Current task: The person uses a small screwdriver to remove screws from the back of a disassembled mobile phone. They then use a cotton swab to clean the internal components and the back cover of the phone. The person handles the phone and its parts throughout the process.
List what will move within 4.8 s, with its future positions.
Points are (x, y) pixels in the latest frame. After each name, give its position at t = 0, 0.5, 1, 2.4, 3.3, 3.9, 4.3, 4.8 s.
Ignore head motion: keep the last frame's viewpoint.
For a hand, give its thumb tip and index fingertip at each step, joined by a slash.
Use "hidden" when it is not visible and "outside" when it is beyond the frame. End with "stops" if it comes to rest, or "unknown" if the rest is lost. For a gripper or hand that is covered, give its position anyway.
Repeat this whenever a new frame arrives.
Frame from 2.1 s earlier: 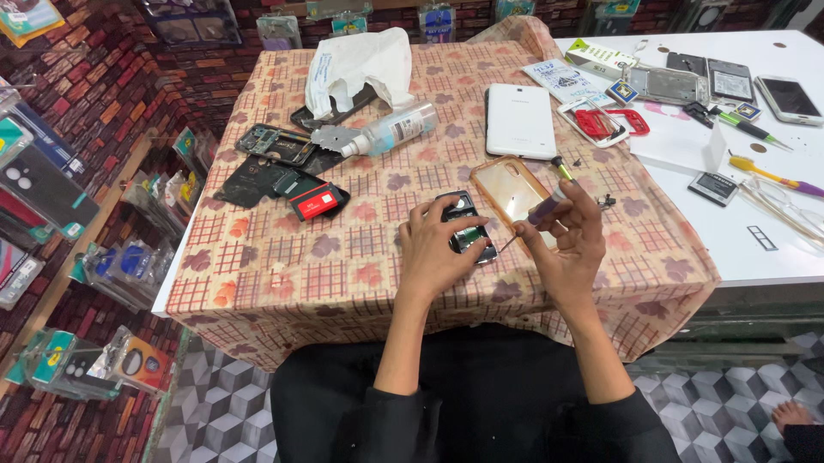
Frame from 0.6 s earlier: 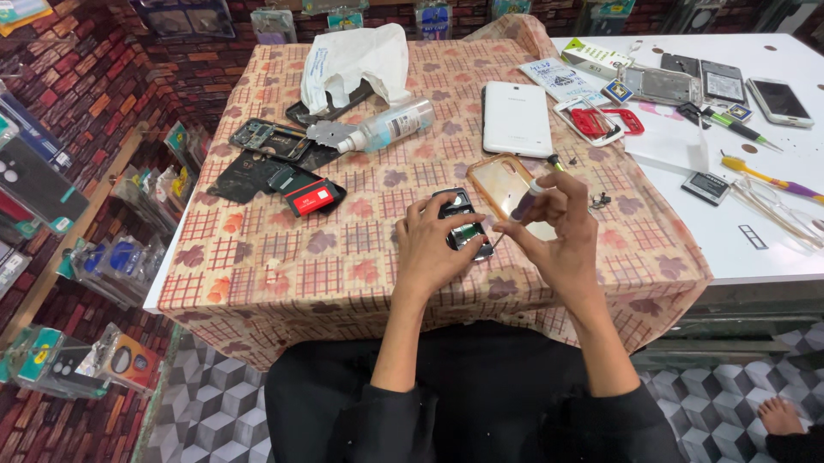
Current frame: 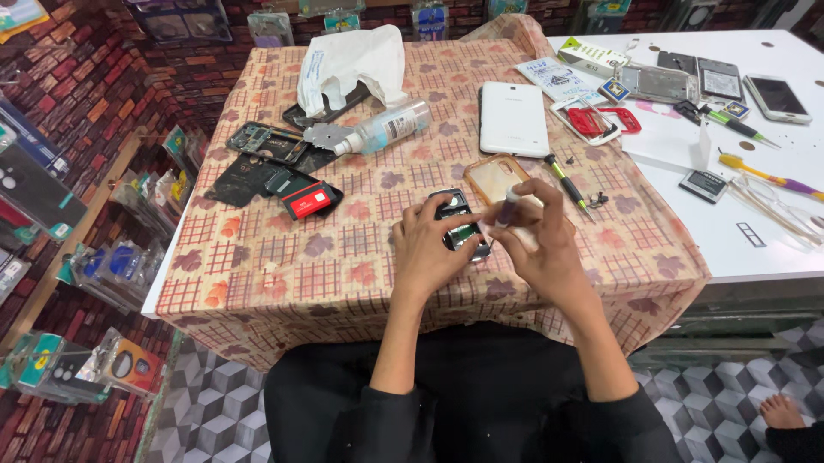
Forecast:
purple-handled small screwdriver: (506, 212) (593, 186) (568, 188) (545, 233) (554, 256) (542, 257) (537, 248) (508, 205)
left hand: (480, 243)/(477, 221) (449, 268)/(463, 227) (469, 270)/(460, 240) (467, 259)/(456, 251) (464, 257)/(446, 245) stops
right hand: (492, 230)/(518, 195) (571, 194)/(638, 163) (553, 201)/(604, 167) (527, 245)/(583, 215) (535, 260)/(590, 255) (523, 258)/(573, 263) (520, 255)/(570, 248) (491, 219)/(522, 182)

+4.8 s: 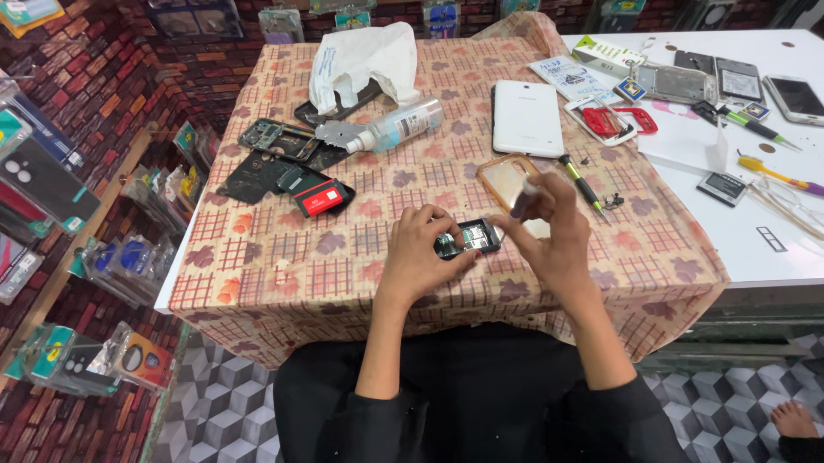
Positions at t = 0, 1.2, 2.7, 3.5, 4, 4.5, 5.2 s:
small black opened mobile phone: (462, 240) (447, 235) stops
purple-handled small screwdriver: (519, 206) (590, 182) (553, 216) (540, 228) (537, 229) (535, 228) (514, 206)
left hand: (472, 259)/(453, 245) (462, 242)/(441, 244) (476, 256)/(465, 237) stops
right hand: (501, 220)/(533, 183) (574, 185)/(632, 175) (546, 224)/(601, 203) (532, 239)/(581, 213) (530, 240)/(577, 214) (527, 237)/(574, 212) (499, 220)/(536, 175)

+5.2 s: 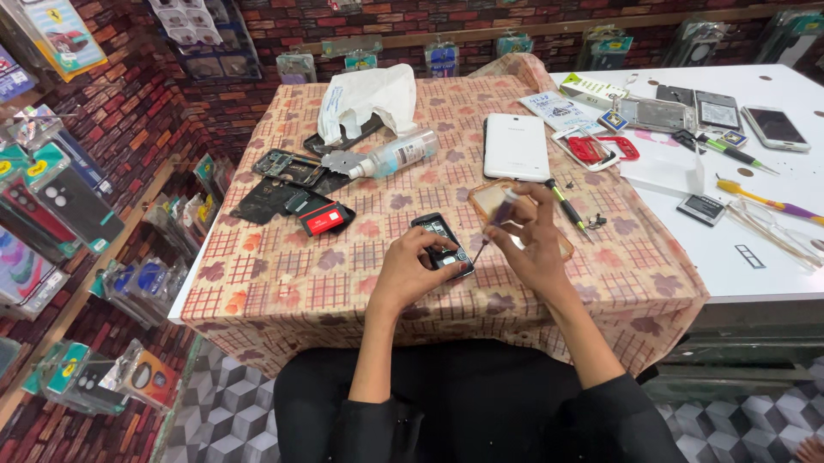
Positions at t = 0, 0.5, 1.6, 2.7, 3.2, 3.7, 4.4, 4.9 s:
purple-handled small screwdriver: (497, 221) (507, 227) (485, 209) (507, 219) (496, 219) stops
left hand: (462, 269)/(451, 249) (462, 270)/(450, 250) (442, 264)/(447, 245) (449, 259)/(450, 249) stops
right hand: (484, 234)/(516, 193) (483, 239)/(520, 199) (479, 212)/(508, 194) (496, 218)/(540, 197) (486, 220)/(526, 200) (484, 221)/(524, 201) (489, 220)/(530, 200) (484, 221)/(523, 199)

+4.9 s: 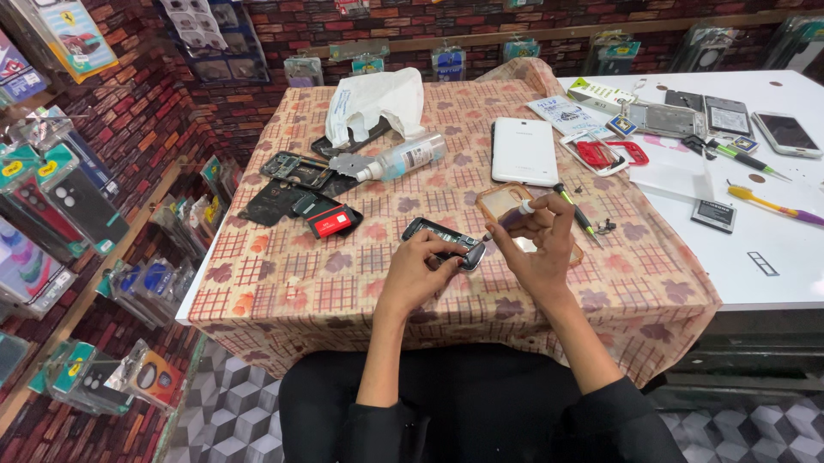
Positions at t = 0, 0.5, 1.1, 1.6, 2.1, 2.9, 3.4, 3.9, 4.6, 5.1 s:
purple-handled small screwdriver: (505, 223) (504, 222) (506, 224) (505, 222) (506, 224) (505, 223) (512, 230) (504, 240) stops
right hand: (494, 225)/(534, 203) (494, 225)/(535, 205) (495, 225)/(535, 207) (494, 226)/(534, 206) (495, 227)/(536, 208) (494, 228)/(536, 208) (501, 231)/(540, 211) (495, 243)/(528, 219) stops

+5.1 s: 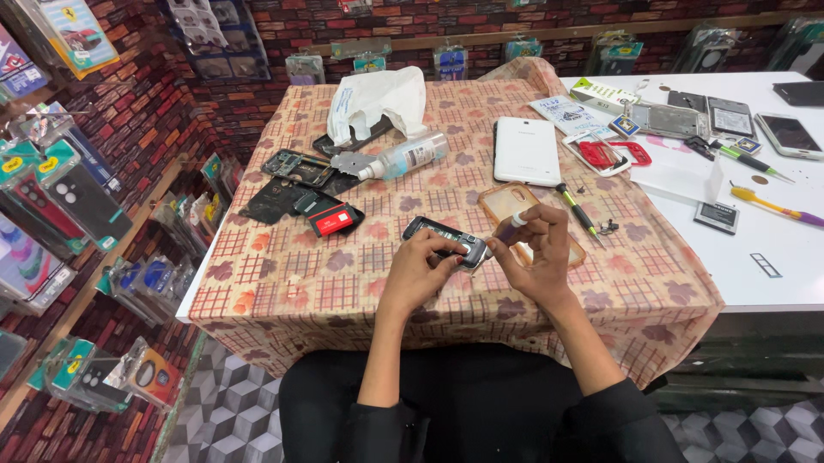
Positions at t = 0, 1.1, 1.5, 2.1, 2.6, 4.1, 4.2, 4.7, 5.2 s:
left hand: (460, 261)/(462, 250) (459, 261)/(463, 250) (460, 261)/(463, 250) (459, 262)/(463, 252) (460, 261)/(463, 251) (462, 275)/(474, 272) (462, 276)/(472, 272) (461, 275)/(472, 260) (460, 272)/(471, 260)

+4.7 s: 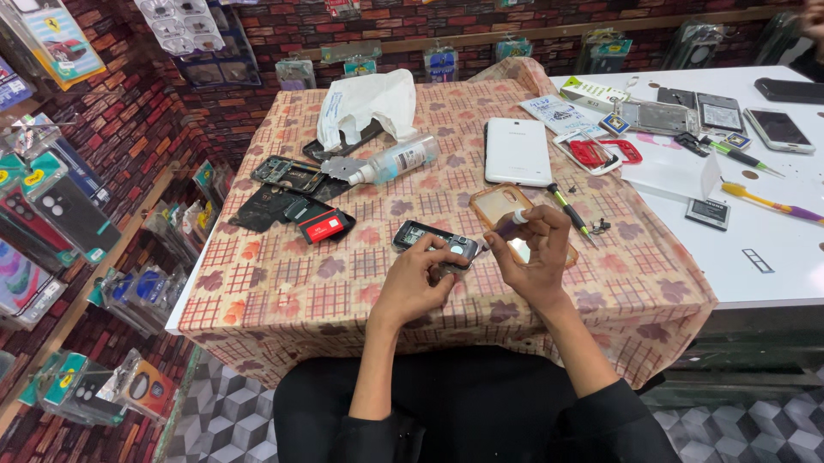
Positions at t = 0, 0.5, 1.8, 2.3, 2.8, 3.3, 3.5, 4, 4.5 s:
purple-handled small screwdriver: (502, 231) (499, 232) (481, 229) (494, 227) (473, 233) (516, 218) (563, 201) (498, 202) (485, 217)
left hand: (453, 280)/(464, 264) (452, 277)/(462, 264) (454, 269)/(450, 252) (456, 271)/(446, 258) (457, 269)/(438, 231) (456, 262)/(433, 234) (448, 258)/(436, 231) (439, 260)/(453, 244) (451, 261)/(446, 244)
right hand: (491, 237)/(528, 215) (489, 238)/(525, 217) (483, 242)/(496, 211) (473, 242)/(501, 199) (470, 250)/(486, 210) (493, 228)/(525, 197) (550, 205)/(604, 184) (492, 209)/(514, 172) (470, 220)/(494, 187)

